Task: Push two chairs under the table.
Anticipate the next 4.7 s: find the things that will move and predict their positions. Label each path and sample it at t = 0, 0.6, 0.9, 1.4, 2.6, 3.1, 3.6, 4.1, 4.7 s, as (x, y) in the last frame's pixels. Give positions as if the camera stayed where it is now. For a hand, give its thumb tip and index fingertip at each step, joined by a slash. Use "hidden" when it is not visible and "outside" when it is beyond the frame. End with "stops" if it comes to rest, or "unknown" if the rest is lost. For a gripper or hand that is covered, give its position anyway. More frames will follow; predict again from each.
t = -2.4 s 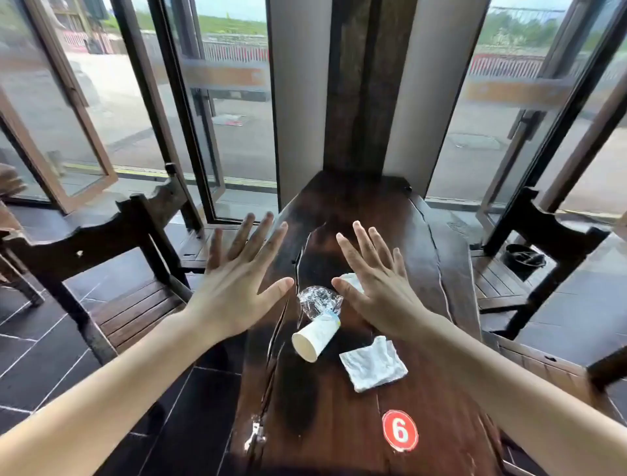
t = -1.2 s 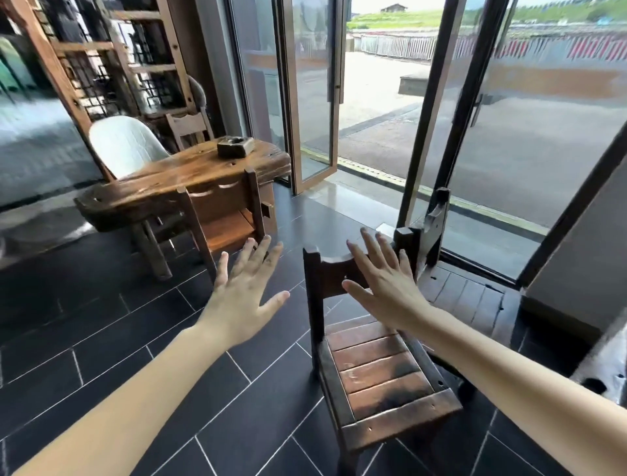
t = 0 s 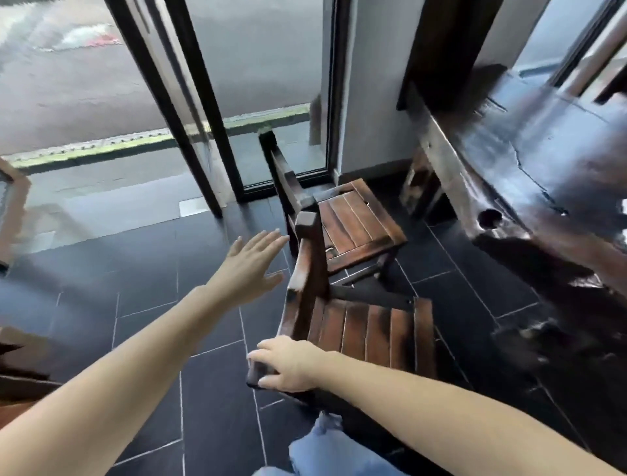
wooden slatted chair: (338, 329) (336, 334) (338, 332) (352, 336) (418, 344) (409, 339) (410, 339) (424, 315) (445, 292)
left hand: (283, 272)/(286, 231) (325, 246)/(344, 234) (304, 255)/(324, 245) (321, 262)/(328, 254) (395, 268)/(396, 269) (369, 273)/(374, 278) (369, 283)/(367, 287) (397, 251)/(393, 255) (425, 223)/(425, 223)
right hand: (261, 380)/(252, 354) (245, 373)/(250, 364) (252, 360)/(265, 348) (279, 368)/(286, 365) (447, 399)/(484, 397) (478, 417)/(473, 409) (485, 413)/(472, 400) (500, 362)/(492, 358) (513, 323)/(507, 320)

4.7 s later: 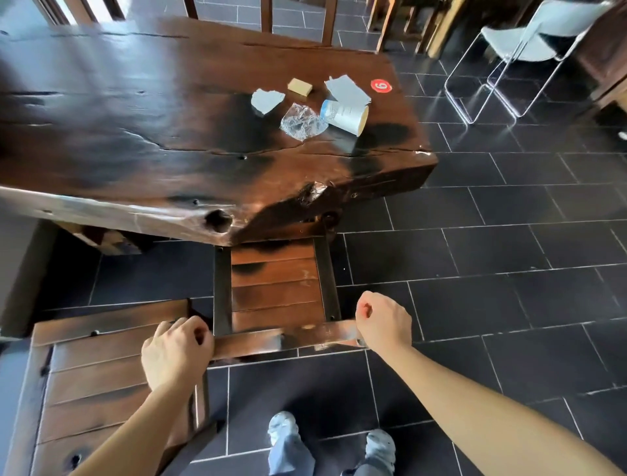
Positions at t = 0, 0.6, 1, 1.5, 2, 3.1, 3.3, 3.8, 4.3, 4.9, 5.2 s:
wooden slatted chair: (277, 306) (273, 312) (271, 317) (267, 310) (261, 290) (274, 292) stops
wooden slatted chair: (103, 407) (103, 407) (103, 407) (103, 407) (103, 407) (103, 407) (103, 407) (103, 407) (100, 420) (101, 401) (100, 355)
left hand: (204, 337)/(205, 340) (200, 357)/(205, 351) (206, 350)/(203, 359) (199, 333)/(197, 341) (181, 278)/(176, 285) (188, 343)/(186, 306) (156, 439)/(162, 391) outside outside outside outside
right hand: (363, 308)/(359, 312) (361, 324)/(362, 317) (362, 319)/(363, 315) (353, 316)/(353, 314) (328, 286)/(329, 285) (289, 362)/(311, 329) outside/(229, 447) outside outside outside (41, 474)/(2, 463)

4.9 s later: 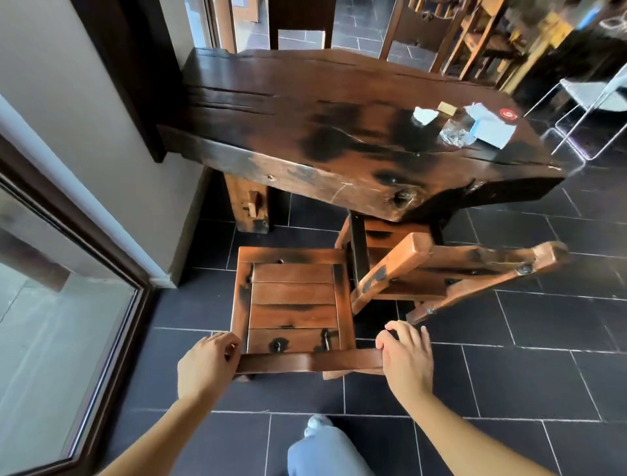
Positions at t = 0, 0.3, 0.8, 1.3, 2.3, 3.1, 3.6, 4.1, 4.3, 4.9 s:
wooden slatted chair: (426, 267) (426, 267) (426, 267) (426, 267) (426, 267) (426, 267) (420, 265) (412, 266) (412, 267) (413, 284)
wooden slatted chair: (292, 329) (289, 295) (295, 270) (298, 261) (299, 262) (299, 274) (290, 268) stops
left hand: (233, 345)/(237, 352) (223, 274)/(228, 279) (237, 230)/(242, 234) (249, 220)/(252, 224) (243, 253)/(251, 245) (270, 256)/(259, 254) (424, 257)/(415, 241) (426, 263)/(413, 237) (427, 262)/(415, 240) (426, 290)/(419, 264)
right hand: (389, 357)/(382, 352) (363, 331)/(351, 314) (369, 276)/(359, 269) (372, 259)/(363, 246) (387, 265)/(366, 245) (374, 258)/(371, 255) (488, 250)/(478, 240) (540, 263)/(533, 249) (545, 266)/(535, 251) (562, 300)/(548, 282)

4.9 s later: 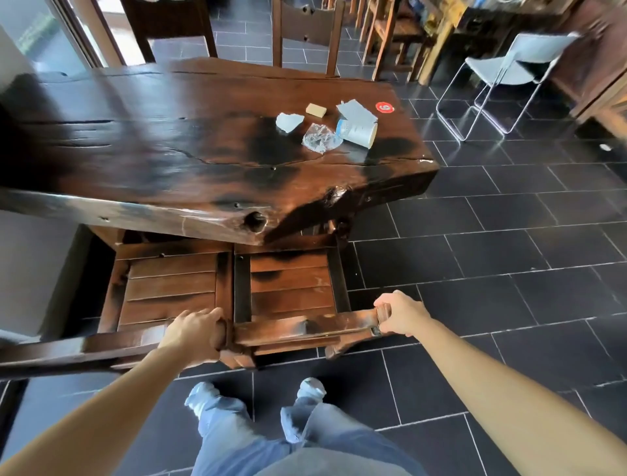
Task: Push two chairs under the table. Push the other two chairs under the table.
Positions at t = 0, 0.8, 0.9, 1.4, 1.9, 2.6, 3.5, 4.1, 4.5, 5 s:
wooden slatted chair: (162, 314) (162, 314) (162, 314) (164, 314) (155, 317) (150, 323) hidden hidden hidden hidden
left hand: (218, 348)/(220, 313) (184, 338)/(187, 296) (129, 341)/(128, 303) outside outside (34, 355)/(42, 341) (526, 282)/(549, 229) outside outside outside
right hand: (381, 327)/(375, 304) (311, 306)/(326, 296) (244, 319)/(262, 301) (172, 356)/(189, 307) (162, 364)/(181, 326) (171, 362)/(187, 318) (551, 336)/(580, 304) outside outside outside

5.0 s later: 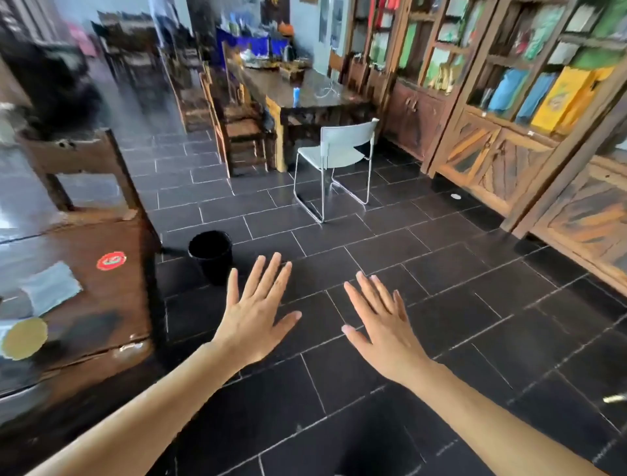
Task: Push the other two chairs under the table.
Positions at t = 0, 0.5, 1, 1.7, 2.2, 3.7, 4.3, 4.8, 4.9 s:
wooden slatted chair: (88, 191) (88, 191) (88, 191) (88, 191) (88, 191) (75, 170) (71, 174) (50, 183) (46, 184)
left hand: (297, 310)/(285, 258) (219, 221)/(196, 199) (215, 143)/(200, 122) (189, 112)/(172, 99) (143, 98)/(125, 91) (95, 134)/(94, 133) (96, 138)/(92, 134) (82, 151)/(77, 146) (77, 152)/(73, 148)
right hand: (347, 325)/(347, 281) (258, 218)/(252, 195) (235, 148)/(231, 132) (205, 118)/(198, 107) (152, 99)/(141, 90) (41, 129)/(29, 133) (34, 144)/(29, 148) (13, 154)/(10, 159) (8, 156)/(5, 161)

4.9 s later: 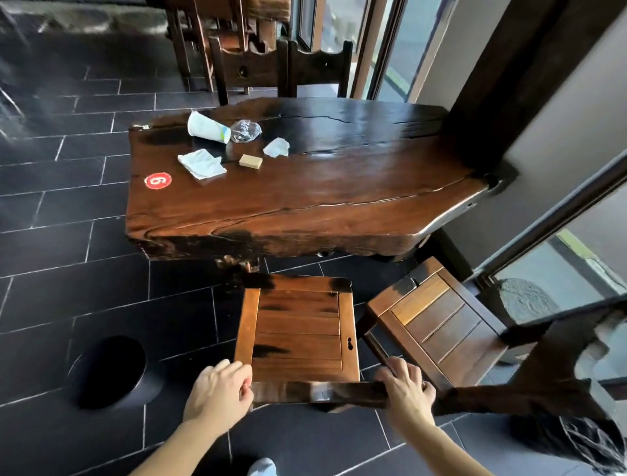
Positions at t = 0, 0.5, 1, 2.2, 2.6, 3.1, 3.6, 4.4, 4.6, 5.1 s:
wooden slatted chair: (302, 351) (306, 347) (308, 358) (319, 319) stops
wooden slatted chair: (470, 343) (470, 343) (470, 343) (470, 343) (470, 343) (470, 343) (470, 343) (468, 340) (461, 331) (439, 317)
left hand: (239, 405)/(239, 398) (245, 429)/(244, 389) (241, 392)/(242, 380) (293, 337)/(294, 336) (292, 339)/(295, 341) (320, 342)/(299, 329) (589, 367)/(560, 334) (602, 404)/(589, 399) (567, 389)/(558, 389) (519, 359)/(517, 345)
right hand: (386, 397)/(373, 371) (395, 393)/(382, 370) (395, 447)/(389, 410) (417, 314)/(403, 303) (417, 315)/(404, 304) (438, 315)/(421, 305) (608, 323)/(594, 304) (624, 306)/(618, 293) (616, 305)/(619, 296) (588, 305)/(581, 290)

